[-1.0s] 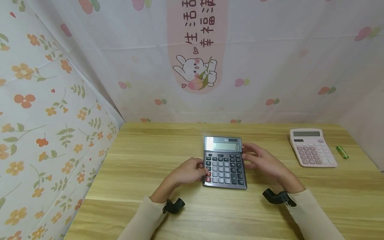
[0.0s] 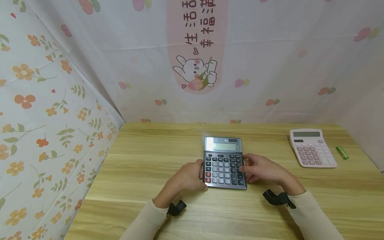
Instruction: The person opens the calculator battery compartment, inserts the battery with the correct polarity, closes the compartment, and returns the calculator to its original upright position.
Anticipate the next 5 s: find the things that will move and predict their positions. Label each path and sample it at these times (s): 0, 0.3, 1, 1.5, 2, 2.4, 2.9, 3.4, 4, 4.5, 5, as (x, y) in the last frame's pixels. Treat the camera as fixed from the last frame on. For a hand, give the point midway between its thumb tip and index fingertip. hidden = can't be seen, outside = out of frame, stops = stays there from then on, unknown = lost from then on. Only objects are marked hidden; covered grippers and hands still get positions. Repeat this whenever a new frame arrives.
dark gray calculator: (224, 163) (223, 161) (217, 153) (214, 150) stops
left hand: (208, 180) (207, 178) (201, 170) (198, 164) (198, 163) (198, 162) (199, 162) (202, 159) (228, 158) (264, 162) (283, 160)
right hand: (243, 164) (243, 163) (238, 159) (235, 159) (234, 159) (234, 160) (235, 159) (244, 154) (277, 143) (310, 140) (331, 141)

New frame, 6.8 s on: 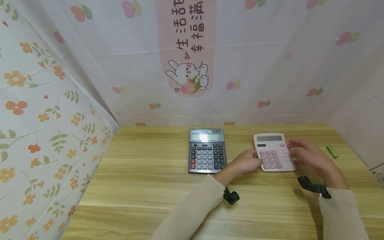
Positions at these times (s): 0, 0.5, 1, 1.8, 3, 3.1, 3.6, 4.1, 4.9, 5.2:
pink calculator: (274, 152) (266, 156) (260, 162) (254, 167) (253, 179) (253, 179) (254, 179) (255, 174) (256, 168) (256, 166)
left hand: (267, 160) (258, 164) (251, 168) (246, 174) (240, 179) (240, 179) (240, 178) (242, 178) (243, 178) (243, 175)
right hand: (293, 145) (285, 147) (277, 150) (269, 154) (269, 166) (269, 165) (268, 166) (271, 161) (274, 159) (275, 158)

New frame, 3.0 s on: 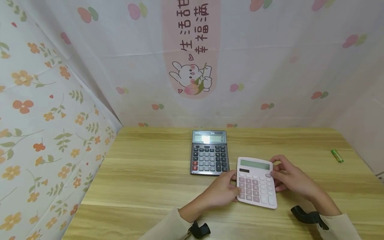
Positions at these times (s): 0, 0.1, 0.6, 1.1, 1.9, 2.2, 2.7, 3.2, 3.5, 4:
pink calculator: (256, 182) (256, 182) (256, 182) (258, 177) (259, 171) (259, 169) (258, 169) (261, 169) (261, 171) (260, 174)
right hand: (272, 168) (272, 168) (271, 169) (274, 164) (277, 162) (279, 161) (282, 155) (281, 158) (279, 161) (277, 165)

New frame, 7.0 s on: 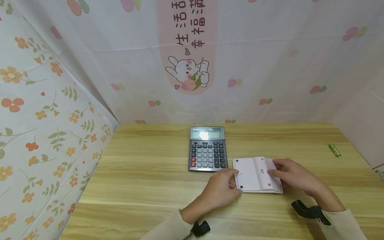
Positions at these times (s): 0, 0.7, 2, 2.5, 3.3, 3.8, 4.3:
right hand: (274, 167) (271, 170) (267, 169) (267, 170) (267, 172) stops

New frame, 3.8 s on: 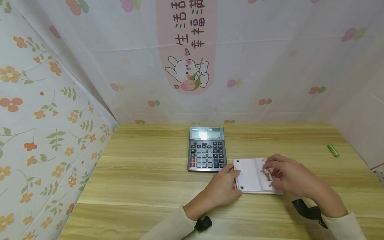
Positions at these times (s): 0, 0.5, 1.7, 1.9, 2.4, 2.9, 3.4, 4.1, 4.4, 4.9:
pink battery cover: (268, 174) (268, 173) (281, 169) (284, 168) (288, 168) (291, 168) stops
right hand: (269, 177) (268, 174) (280, 171) (282, 170) (286, 170) (290, 170) stops

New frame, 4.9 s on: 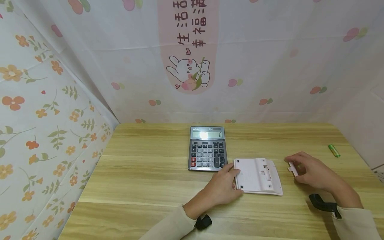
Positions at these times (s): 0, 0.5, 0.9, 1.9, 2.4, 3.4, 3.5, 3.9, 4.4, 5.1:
green battery: (334, 151) (334, 151) (334, 151) (334, 151) (334, 151) (332, 150) (331, 151) (330, 153) (323, 154) (312, 155)
right hand: (292, 171) (292, 171) (293, 171) (321, 155) (338, 150) (334, 151) (334, 153) (333, 154) (324, 154) (315, 155)

